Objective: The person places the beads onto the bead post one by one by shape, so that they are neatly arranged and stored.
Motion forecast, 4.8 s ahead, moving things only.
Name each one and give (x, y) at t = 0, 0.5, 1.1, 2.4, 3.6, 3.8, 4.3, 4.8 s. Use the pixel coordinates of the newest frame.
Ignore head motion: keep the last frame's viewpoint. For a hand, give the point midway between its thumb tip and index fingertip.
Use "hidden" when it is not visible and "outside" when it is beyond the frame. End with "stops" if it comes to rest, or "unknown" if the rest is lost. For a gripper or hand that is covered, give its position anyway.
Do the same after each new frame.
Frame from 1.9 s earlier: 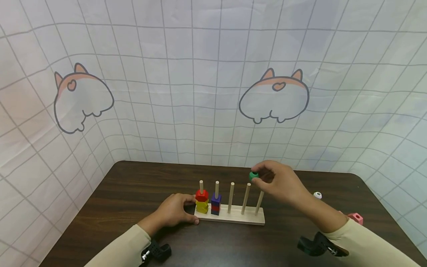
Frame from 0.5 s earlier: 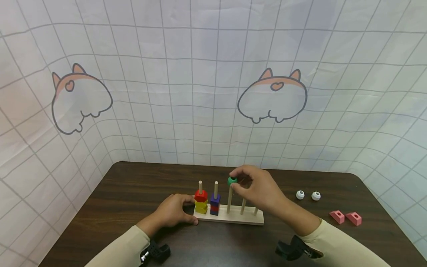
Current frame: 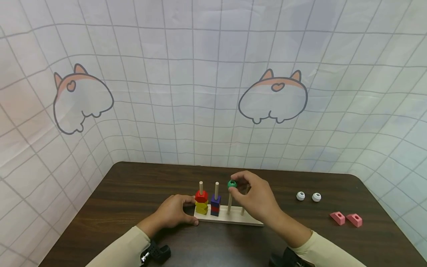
green round bead: (232, 185) (231, 191) (229, 204) (229, 211) stops
right hand: (229, 183) (232, 184) (232, 193) (240, 209) (287, 189) stops

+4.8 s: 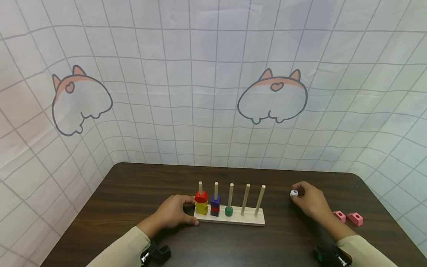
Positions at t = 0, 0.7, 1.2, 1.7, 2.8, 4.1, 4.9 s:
white round bead: (294, 194) (284, 187) (277, 183) (273, 178) (254, 177) (233, 181) (231, 188)
right hand: (288, 190) (279, 184) (272, 180) (269, 176) (250, 176) (231, 180) (229, 186)

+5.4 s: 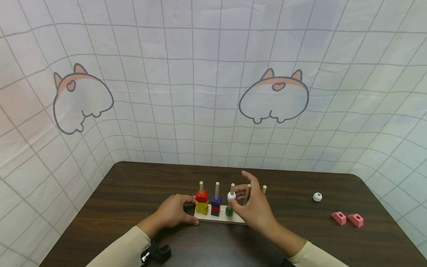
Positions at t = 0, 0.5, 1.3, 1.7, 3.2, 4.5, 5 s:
white round bead: (232, 197) (230, 205) stops
white round bead: (318, 197) (318, 197) (318, 197) (318, 197) (318, 195) (301, 192) (289, 187)
right hand: (234, 184) (232, 193) (237, 199) (247, 208) (307, 187) (297, 190) (286, 185)

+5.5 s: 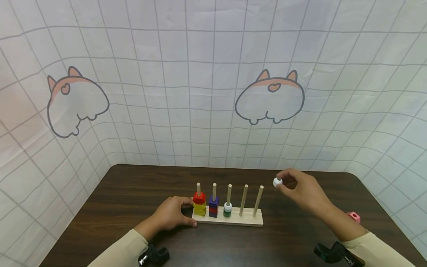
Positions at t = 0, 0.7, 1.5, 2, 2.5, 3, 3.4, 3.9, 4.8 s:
white round bead: (278, 182) (268, 179) (254, 179) (247, 180) (238, 180) (233, 184) (231, 186) (230, 192) (230, 202)
right hand: (274, 180) (265, 178) (252, 178) (244, 179) (236, 179) (231, 182) (229, 185) (229, 189) (231, 193)

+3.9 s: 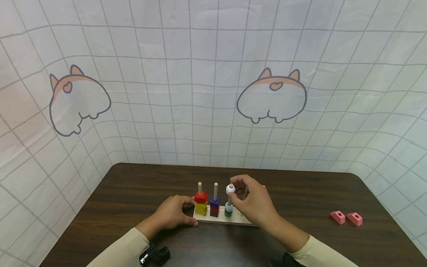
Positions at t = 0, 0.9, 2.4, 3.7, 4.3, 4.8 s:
white round bead: (230, 190) (230, 200) stops
pink trapezoid block: (338, 217) (338, 217) (338, 217) (338, 215) (331, 214) (323, 211)
right hand: (229, 186) (231, 191) (272, 210) (324, 207) (321, 208) (318, 207)

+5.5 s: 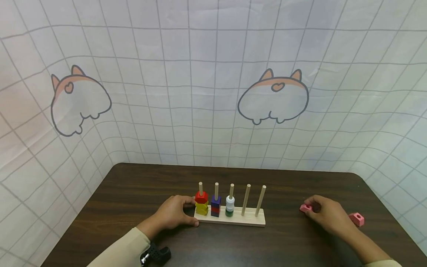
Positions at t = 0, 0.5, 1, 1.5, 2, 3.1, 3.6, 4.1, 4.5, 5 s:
pink trapezoid block: (306, 208) (290, 201) (280, 192) (276, 183) (268, 180) (248, 185) (247, 192) (246, 199) (246, 212) (245, 215)
right hand: (300, 205) (285, 197) (277, 190) (271, 183) (264, 179) (245, 184) (245, 187) (245, 194) (245, 208) (245, 211)

